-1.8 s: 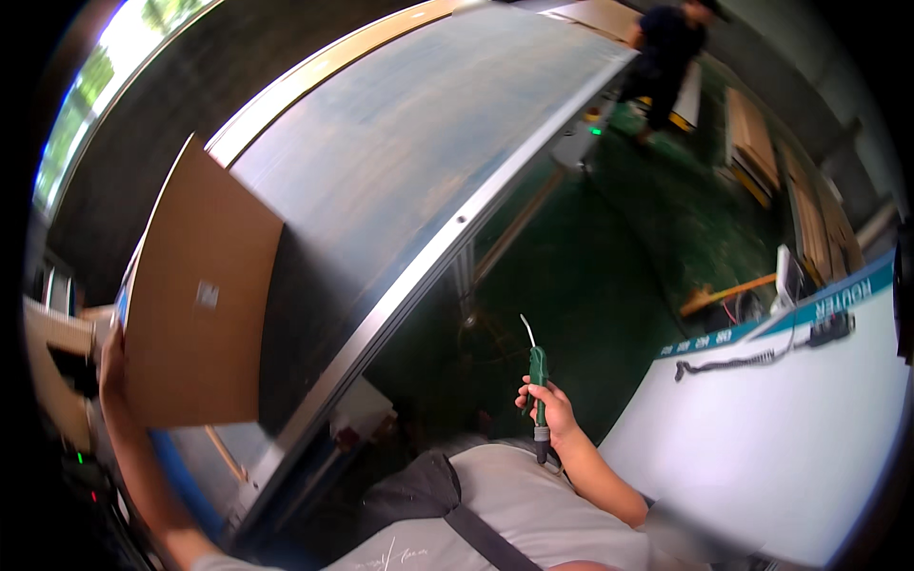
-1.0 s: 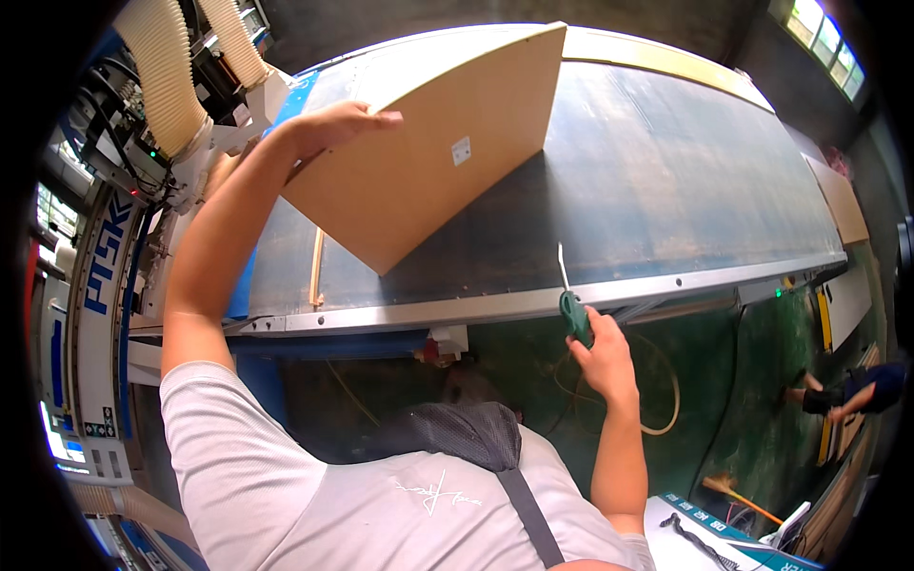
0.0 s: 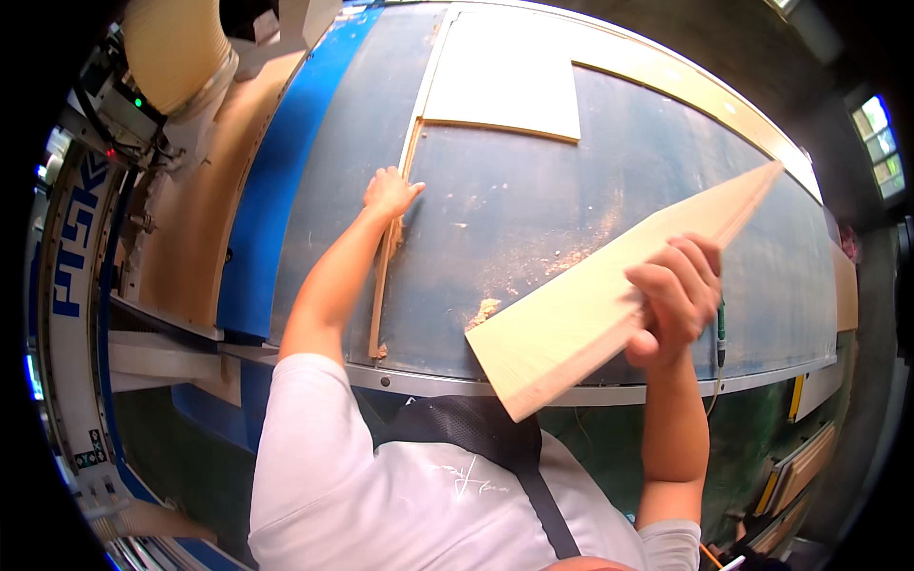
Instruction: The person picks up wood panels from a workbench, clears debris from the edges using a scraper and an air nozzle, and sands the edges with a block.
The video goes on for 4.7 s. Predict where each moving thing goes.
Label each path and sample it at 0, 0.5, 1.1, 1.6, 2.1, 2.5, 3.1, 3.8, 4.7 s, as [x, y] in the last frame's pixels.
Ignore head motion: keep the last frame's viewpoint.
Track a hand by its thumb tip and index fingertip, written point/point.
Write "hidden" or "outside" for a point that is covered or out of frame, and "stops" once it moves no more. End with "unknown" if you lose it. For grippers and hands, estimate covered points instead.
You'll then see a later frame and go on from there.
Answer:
large wood panel with white label: [614, 293] [592, 275] [614, 271] [628, 289] [632, 287] [660, 299] [648, 253] [641, 254] [647, 238]
green air blow gun: [721, 317] [721, 317] [721, 317] [721, 317] [721, 317] [721, 317] [721, 317] [721, 317] [725, 198]
long thin wood strip: [401, 178] [373, 157] [405, 124] stops
square pale wood panel: [503, 79] [503, 79] [508, 78] [520, 85] [522, 87] [544, 89] stops
left hand: [420, 181]/[396, 173] [375, 161]/[370, 143] [454, 113]/[432, 113] [487, 145]/[449, 119] [481, 142]/[452, 133] [450, 110]/[446, 118] [507, 350]/[507, 278] [528, 332]/[490, 295] [546, 244]/[498, 239]
right hand: [630, 337]/[640, 278] [647, 387]/[650, 292] [653, 405]/[658, 326] [666, 431]/[670, 358] [666, 436]/[667, 367] [653, 424]/[653, 359] [537, 361]/[565, 282] [711, 293]/[734, 283] [748, 253]/[741, 232]

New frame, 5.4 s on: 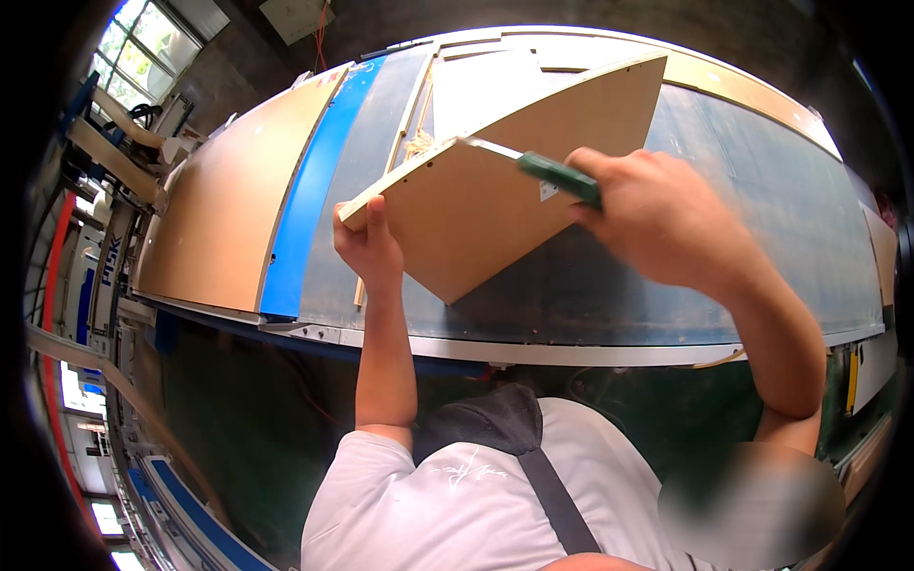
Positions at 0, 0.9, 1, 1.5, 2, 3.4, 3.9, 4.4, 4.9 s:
large wood panel with white label: [507, 186] [522, 178] [515, 180] [516, 184] [514, 207] [494, 194] [532, 169] [523, 175] [518, 173]
green air blow gun: [560, 177] [541, 230] [609, 208] [626, 143] [446, 82] [432, 70] [776, 76] [828, 356] [720, 353]
left hand: [377, 193]/[371, 207] [375, 201]/[370, 210] [359, 203]/[366, 210] [345, 209]/[367, 212] [398, 264]/[410, 257] [374, 234]/[391, 234] [336, 211]/[363, 212] [316, 205]/[342, 198] [310, 209]/[326, 196]
right hand: [588, 201]/[600, 194] [566, 260]/[574, 240] [614, 235]/[622, 221] [636, 172]/[642, 155] [509, 91]/[507, 93] [470, 91]/[464, 80] [763, 76]/[739, 56] [821, 359]/[816, 365] [708, 367]/[709, 375]

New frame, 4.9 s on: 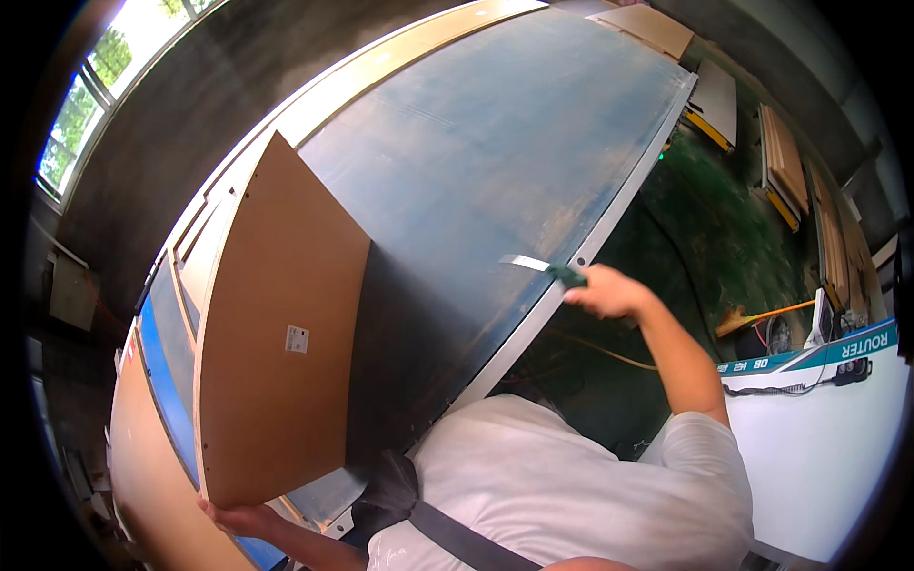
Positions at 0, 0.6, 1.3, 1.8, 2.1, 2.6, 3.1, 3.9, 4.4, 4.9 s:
large wood panel with white label: [281, 331] [281, 330] [278, 332] [271, 338] [269, 344] [276, 327] [271, 335] [258, 345] [253, 363] [260, 441]
green air blow gun: [567, 276] [702, 231] [602, 249] [440, 361] [440, 383] [495, 387] [653, 307] [628, 333] [563, 380] [609, 328]
left hand: [199, 503]/[198, 482] [191, 497]/[186, 479] [207, 504]/[214, 481] [194, 493]/[208, 471] [195, 475]/[215, 472] [189, 484]/[189, 463] [188, 503]/[184, 478] [181, 508]/[171, 473] [175, 508]/[157, 466] [178, 527]/[162, 482]
right hand: [567, 299]/[577, 299] [689, 236]/[692, 247] [594, 271]/[591, 265] [438, 387]/[432, 371] [437, 404]/[429, 391] [508, 405]/[509, 400] [654, 328]/[660, 320] [655, 350]/[641, 346] [583, 376]/[577, 371] [639, 321]/[634, 319]

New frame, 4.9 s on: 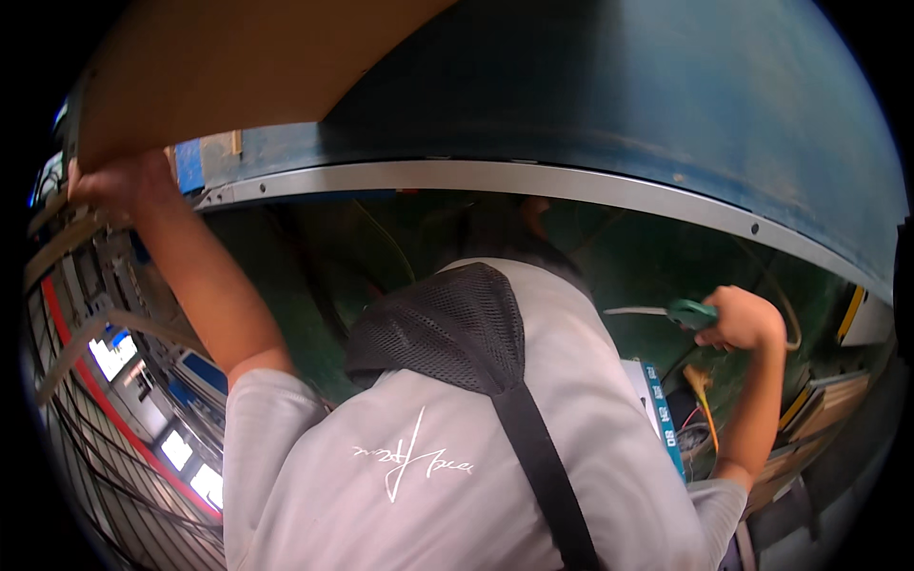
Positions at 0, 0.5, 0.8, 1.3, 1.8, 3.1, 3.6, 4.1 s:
large wood panel with white label: [243, 57] outside outside outside outside outside outside outside
green air blow gun: [691, 313] [648, 367] [394, 298] [358, 360] [550, 115] [740, 79] stops
left hand: [80, 174]/[92, 111] [100, 155]/[112, 122] [103, 138]/[121, 99] [117, 114]/[145, 109] [125, 89]/[158, 73] [122, 120]/[138, 86] [144, 147]/[164, 116] [145, 146]/[172, 99]
right hand: [706, 344]/[705, 333] [685, 314]/[652, 291] [484, 261]/[448, 237] [453, 299]/[413, 293] [581, 121]/[574, 100] [743, 112]/[817, 143] unknown

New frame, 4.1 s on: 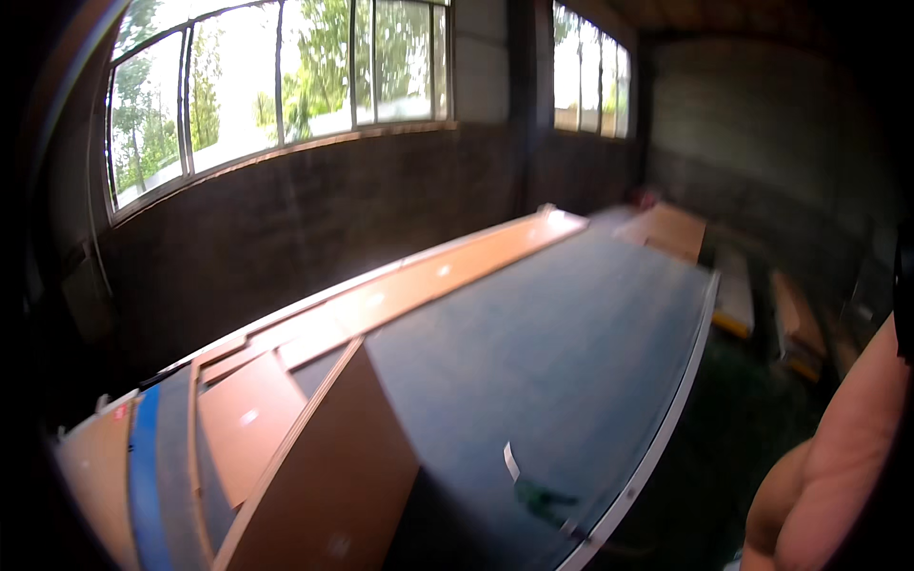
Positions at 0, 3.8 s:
right hand: [697, 557]/[871, 301] [636, 520]/[648, 499]

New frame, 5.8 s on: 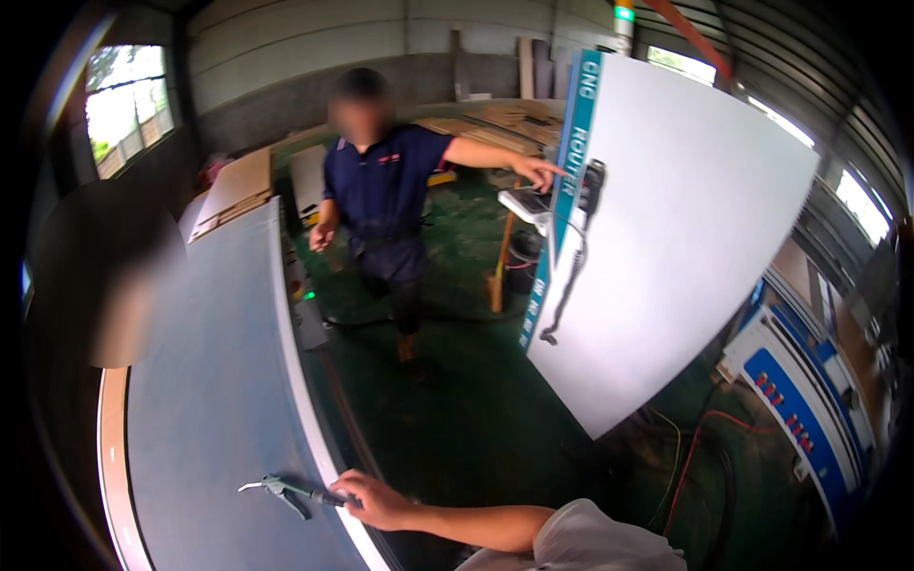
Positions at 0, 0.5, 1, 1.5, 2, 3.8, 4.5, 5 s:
dark flat sanding block: hidden hidden [321, 466] [374, 521] [377, 535] hidden hidden hidden
right hand: [347, 504]/[334, 488] [408, 527]/[400, 515] [420, 534]/[411, 529] [392, 502]/[365, 500] [377, 519]/[349, 509] unknown

